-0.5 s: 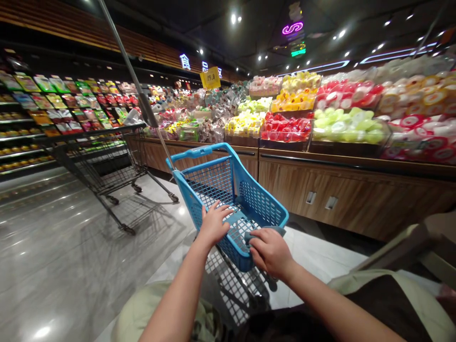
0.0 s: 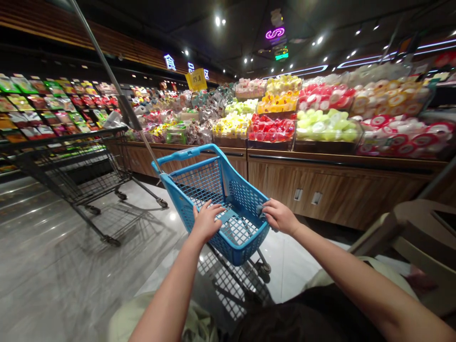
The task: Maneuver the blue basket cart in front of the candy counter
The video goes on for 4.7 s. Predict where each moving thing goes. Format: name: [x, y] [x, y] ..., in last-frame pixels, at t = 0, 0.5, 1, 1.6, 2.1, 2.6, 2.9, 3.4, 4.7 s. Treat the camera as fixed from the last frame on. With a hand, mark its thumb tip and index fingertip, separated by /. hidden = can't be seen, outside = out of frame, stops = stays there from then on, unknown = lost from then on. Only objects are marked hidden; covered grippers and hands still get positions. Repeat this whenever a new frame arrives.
blue basket cart with flag: [219, 202] [223, 193] [217, 189] [216, 190] [219, 190] [216, 190] [215, 189] [214, 201] [213, 210]
gray cleaning cloth: [263, 210] [254, 204] [231, 210] [247, 201] [241, 207] [232, 209] [241, 204] [219, 228] [219, 220]
left hand: [217, 221]/[226, 211] [216, 208]/[219, 205] [213, 210]/[213, 208] [215, 209]/[216, 208] [215, 211]/[217, 208] [212, 211]/[213, 207] [218, 209]/[220, 207] [199, 221]/[196, 212] [202, 235]/[201, 215]
right hand: [267, 214]/[262, 214] [253, 207]/[252, 208] [228, 212]/[232, 212] [228, 207]/[232, 211] [236, 206]/[240, 208] [234, 217]/[229, 209] [242, 206]/[240, 205] [220, 240]/[214, 236] [216, 223]/[219, 226]

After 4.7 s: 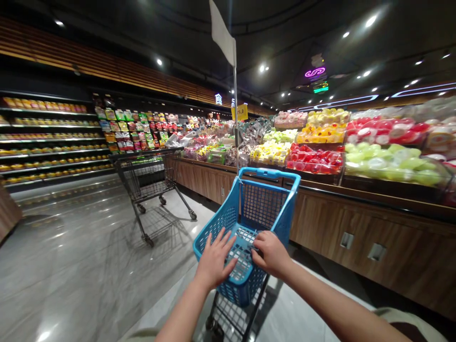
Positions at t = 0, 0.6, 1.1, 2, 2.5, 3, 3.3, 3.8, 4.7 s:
blue basket cart with flag: [251, 233] [274, 235] [282, 234] stops
gray cleaning cloth: [256, 246] [269, 249] [291, 234] [295, 226] [308, 219] [276, 236] [289, 229] [307, 220] [311, 220]
left hand: [238, 257]/[238, 235] [262, 271]/[253, 237] [257, 246]/[252, 230] [254, 244]/[250, 230] [252, 245]/[248, 231] [253, 245]/[249, 232] [250, 245]/[247, 232] [255, 245]/[252, 233] [255, 247]/[253, 233]
right hand: [254, 248]/[256, 252] [271, 249]/[272, 251] [288, 235]/[290, 237] [292, 227]/[295, 230] [304, 222]/[309, 225] [276, 235]/[280, 238] [289, 231]/[294, 235] [304, 222]/[307, 226] [312, 223]/[308, 219]

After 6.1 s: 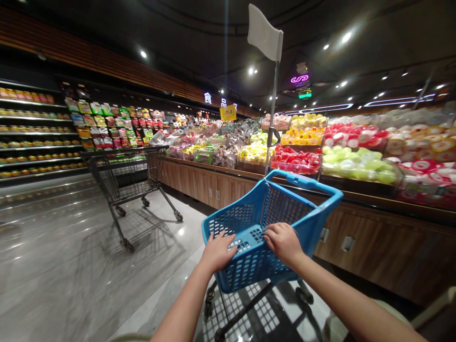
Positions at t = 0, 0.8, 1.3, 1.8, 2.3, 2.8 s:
gray cleaning cloth: [266, 234] [287, 222] [256, 239] [262, 240] [289, 225] [264, 229]
left hand: [236, 247]/[236, 236] [237, 248]/[237, 238] [238, 249]/[238, 239] [247, 257]/[245, 242] [243, 250]/[241, 241] [230, 238]/[229, 228]
right hand: [266, 235]/[266, 235] [286, 223]/[287, 224] [255, 244]/[255, 245] [262, 245]/[262, 243] [287, 225]/[290, 228] [265, 233]/[268, 233]

